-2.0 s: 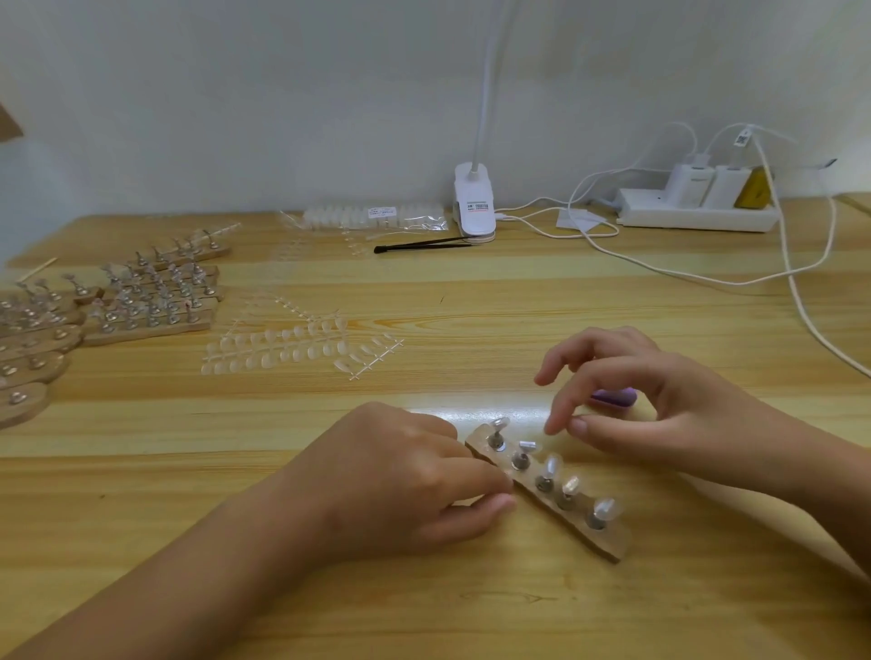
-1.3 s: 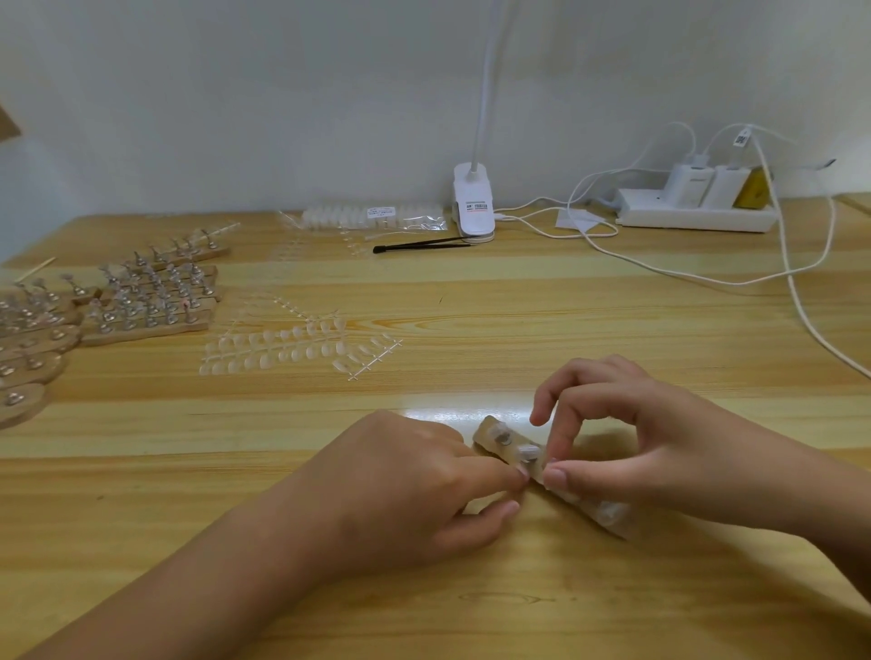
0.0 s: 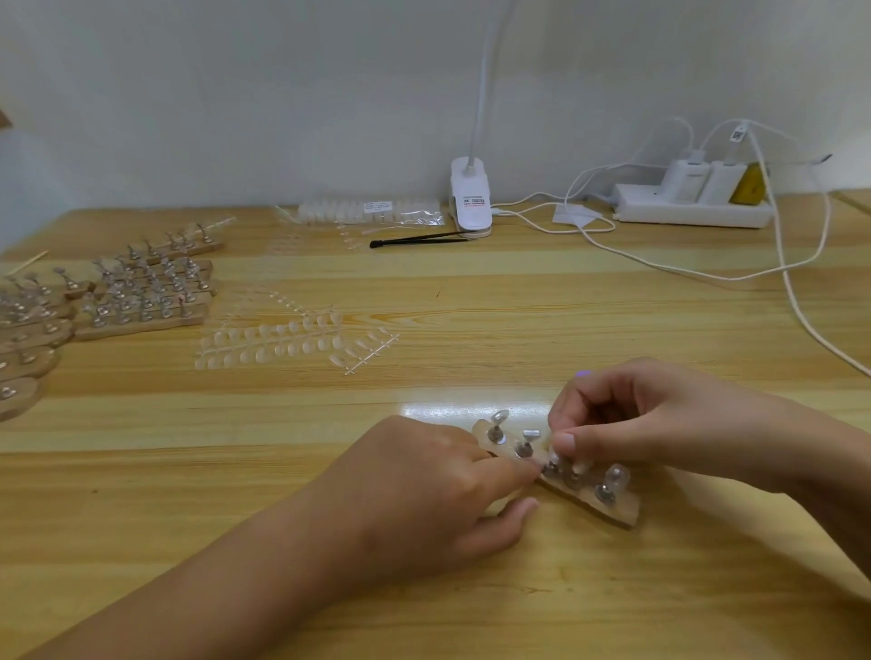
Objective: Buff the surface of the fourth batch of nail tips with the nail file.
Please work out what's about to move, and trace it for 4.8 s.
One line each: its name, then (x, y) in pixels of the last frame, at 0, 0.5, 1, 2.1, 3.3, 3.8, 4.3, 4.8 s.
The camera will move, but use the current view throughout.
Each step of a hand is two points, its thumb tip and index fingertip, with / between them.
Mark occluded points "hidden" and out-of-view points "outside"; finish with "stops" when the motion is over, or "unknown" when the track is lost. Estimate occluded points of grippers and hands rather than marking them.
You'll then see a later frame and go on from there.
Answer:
pink and purple nail buffer: (584, 374) (584, 374) hidden hidden (579, 363) (557, 414) (546, 401) (553, 426)
metal stand with clear nail tip: (553, 460) (548, 478) (556, 393) (545, 405) (488, 368) (517, 404) (505, 386) (509, 397)
left hand: (530, 500)/(534, 481) (529, 495)/(552, 492) (516, 391)/(515, 404) (552, 448)/(553, 367) (513, 394)/(501, 362) (551, 447)/(525, 407) (547, 427)/(514, 391) (537, 434)/(522, 399)
right hand: (548, 451)/(549, 455) (539, 475)/(549, 473) (566, 391)/(568, 397) (568, 402)/(547, 392) (571, 363)/(559, 337) (578, 399)/(542, 367) (576, 390)/(535, 353) (554, 411)/(520, 380)

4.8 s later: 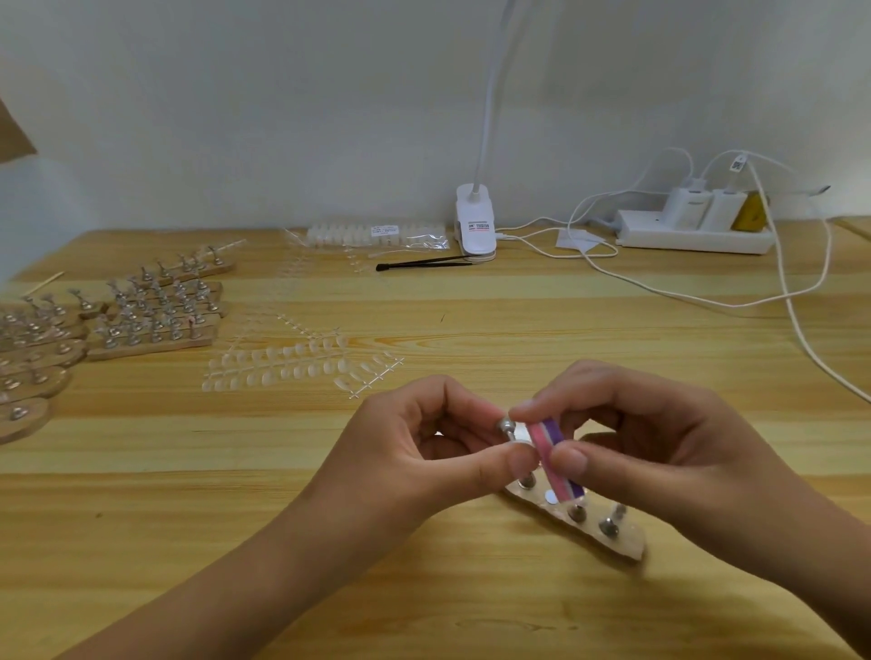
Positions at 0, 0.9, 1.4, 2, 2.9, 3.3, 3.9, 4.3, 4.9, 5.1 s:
pink and purple nail buffer: (555, 460) (578, 428) (555, 433) (583, 377) (570, 389) (556, 394) (550, 390) (550, 392) (549, 409) (543, 408)
metal stand with clear nail tip: (512, 430) (532, 437) (521, 430) (512, 422) (509, 415) (507, 411) (504, 412) (500, 417) stops
left hand: (539, 470)/(525, 432) (560, 471)/(542, 445) (558, 468)/(537, 438) (545, 456)/(527, 427) (530, 448)/(523, 426) (533, 451)/(518, 423) (529, 452)/(516, 425) (533, 459)/(512, 423) (517, 444)/(515, 423) (520, 449)/(518, 427)
right hand: (556, 447)/(523, 413) (574, 443)/(549, 399) (561, 439)/(543, 398) (588, 388)/(586, 349) (571, 411)/(544, 342) (560, 416)/(537, 356) (557, 421)/(531, 363) (553, 422)/(526, 367) (544, 421)/(518, 367) (546, 423)/(515, 367)

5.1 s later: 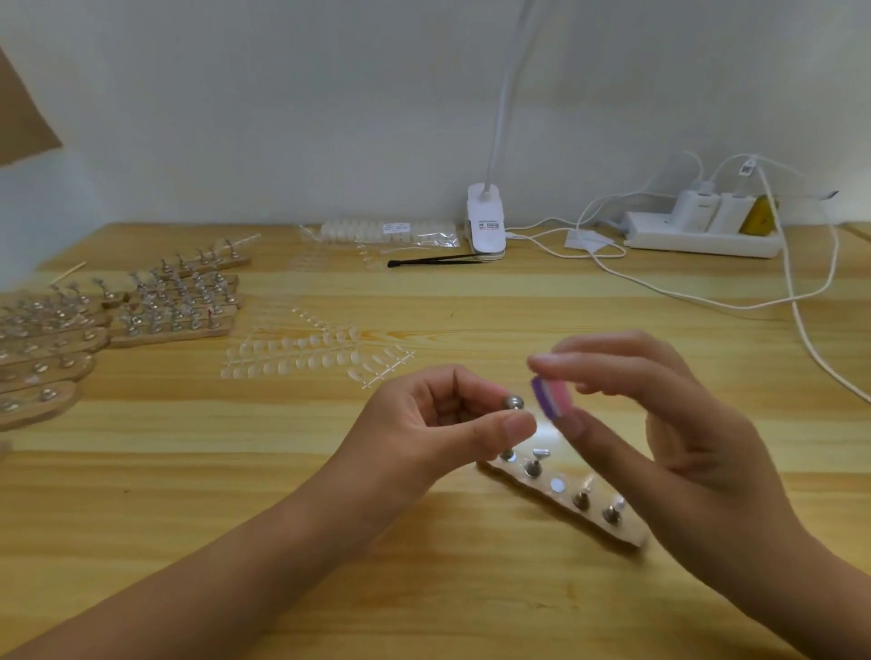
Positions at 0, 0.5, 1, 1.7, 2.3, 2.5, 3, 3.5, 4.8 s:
pink and purple nail buffer: (551, 396) (621, 381) (620, 380) (619, 377) (619, 377) (619, 377) (619, 377) hidden (588, 360)
metal stand with clear nail tip: (514, 406) (513, 397) (546, 439) (562, 476) (562, 468) stops
brassy metal stand with clear nail tip: (582, 495) (582, 495) (582, 495) (582, 495) (590, 484) (584, 491) (573, 463) (557, 425) (522, 391)
left hand: (529, 432)/(527, 413) (518, 417)/(522, 396) (565, 457)/(549, 438) (551, 537)/(554, 515) (552, 524)/(560, 507) (553, 522)/(560, 518) (556, 535)/(561, 510) (556, 417)/(565, 418) (526, 407)/(507, 429)
right hand: (554, 410)/(525, 356) (603, 380)/(594, 333) (531, 447)/(530, 435) (563, 470)/(556, 467) (568, 496)/(591, 489) (589, 479)/(606, 487) (574, 443)/(590, 457) (562, 439)/(555, 387) (583, 369)/(569, 334)

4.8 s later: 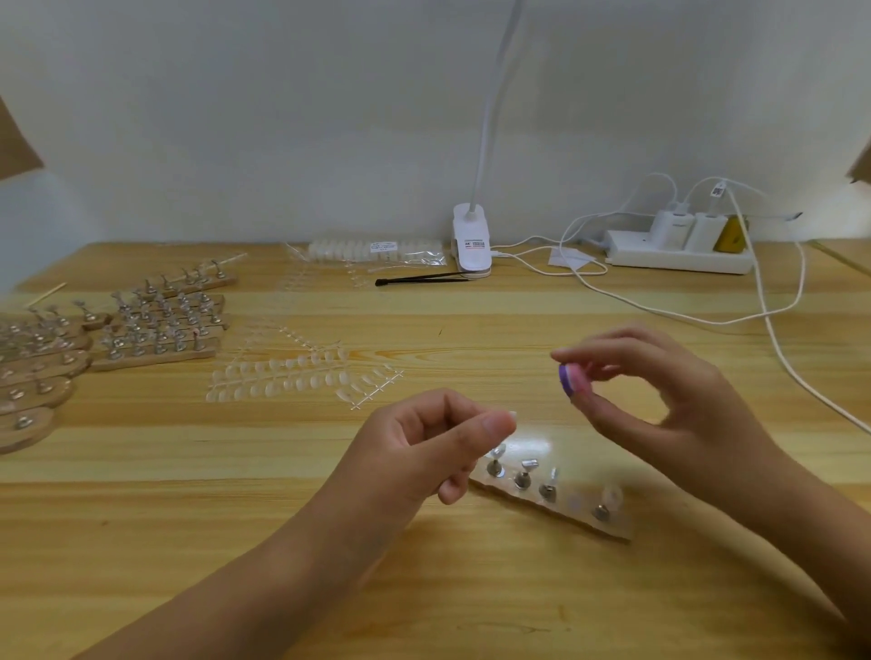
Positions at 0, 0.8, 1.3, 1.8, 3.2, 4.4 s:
pink and purple nail buffer: (574, 380) (537, 435) (552, 451) (539, 440) (542, 424) (558, 422)
brassy metal stand with clear nail tip: (510, 415) (496, 421) (502, 437) (507, 441) (518, 439) (509, 422)
left hand: (515, 430)/(496, 452) (519, 441)/(510, 441) (532, 462)/(510, 454) (536, 472)/(508, 460) (541, 463)/(526, 462) (521, 445)/(522, 433)
right hand: (569, 389)/(555, 354) (550, 446)/(535, 407) (559, 450)/(539, 420) (541, 445)/(527, 416) (545, 430)/(535, 405) (583, 407)/(533, 373)

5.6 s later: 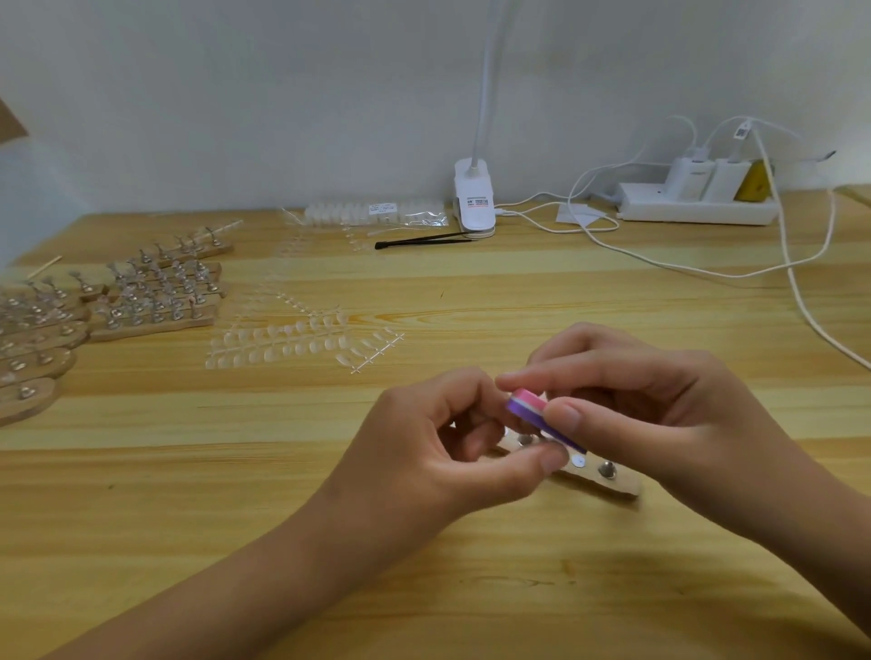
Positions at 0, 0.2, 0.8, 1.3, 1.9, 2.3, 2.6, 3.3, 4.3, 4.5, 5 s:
pink and purple nail buffer: (542, 418) (548, 412) (556, 394) (541, 406) (547, 416) (554, 424) (592, 354) (627, 358) stops
brassy metal stand with clear nail tip: hidden hidden (509, 388) (504, 392) (508, 396) (509, 399) (536, 414) (552, 412) (585, 456) (586, 454) (578, 487)
left hand: (565, 463)/(534, 442) (554, 445)/(524, 433) (537, 414)/(522, 413) (532, 416)/(518, 417) (532, 418)/(522, 417) (537, 427)/(517, 419) (560, 456)/(534, 423) (557, 421)/(540, 440) (563, 513)/(572, 482) (567, 519)/(576, 487) (570, 520)/(579, 474)
right hand: (542, 412)/(510, 386) (564, 407)/(517, 381) (579, 388)/(543, 354) (563, 398)/(537, 366) (567, 400)/(534, 371) (567, 404)/(536, 378) (601, 355)/(568, 314) (578, 384)/(552, 356) (591, 449)/(572, 446) (593, 440)/(572, 439) (615, 499)/(601, 437)

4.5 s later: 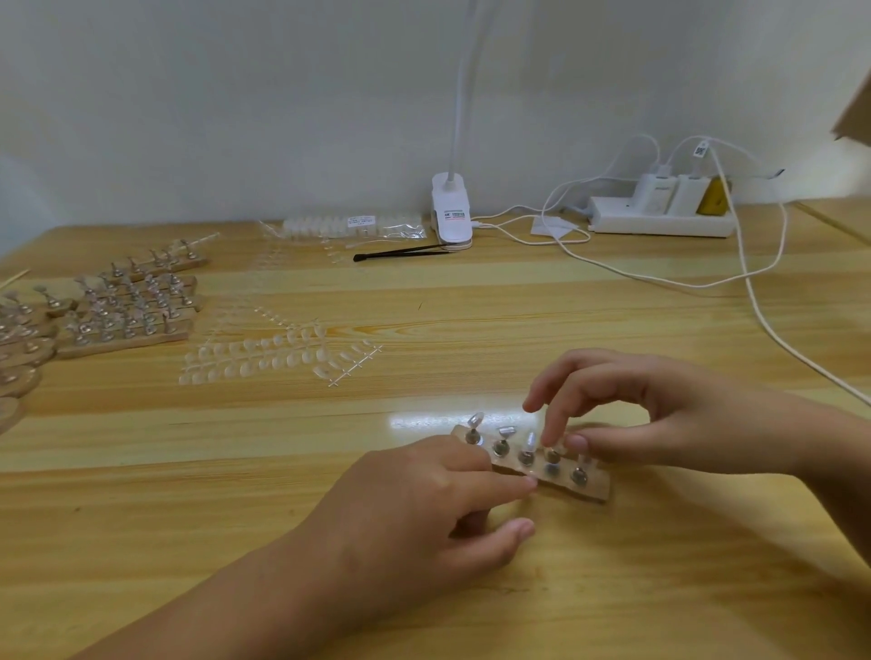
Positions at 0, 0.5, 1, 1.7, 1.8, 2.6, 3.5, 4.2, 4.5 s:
wooden nail stand base: (532, 465) (533, 462) (536, 488) (522, 488) stops
pink and purple nail buffer: (591, 367) (591, 367) hidden hidden hidden (589, 379) (541, 351) (540, 347) (534, 401)
brassy metal stand with clear nail tip: (553, 461) (548, 494) stops
metal stand with large clear nail tip: (580, 472) (580, 472) (599, 380) (500, 392) (503, 390) (459, 361) (493, 431) (479, 422) (502, 446)
left hand: (538, 526)/(547, 493) (541, 526)/(550, 481) (541, 519)/(536, 510) (488, 356)/(529, 393) (505, 371)/(530, 411) (465, 370)/(475, 390) (525, 459)/(507, 441) (510, 444)/(489, 434) (532, 486)/(506, 457)
right hand: (562, 447)/(543, 447) (584, 504)/(572, 444) (576, 404)/(586, 400) (504, 422)/(485, 410) (509, 416)/(489, 403) (575, 396)/(557, 379) (581, 355)/(551, 328) (560, 351)/(541, 316) (548, 391)/(506, 344)

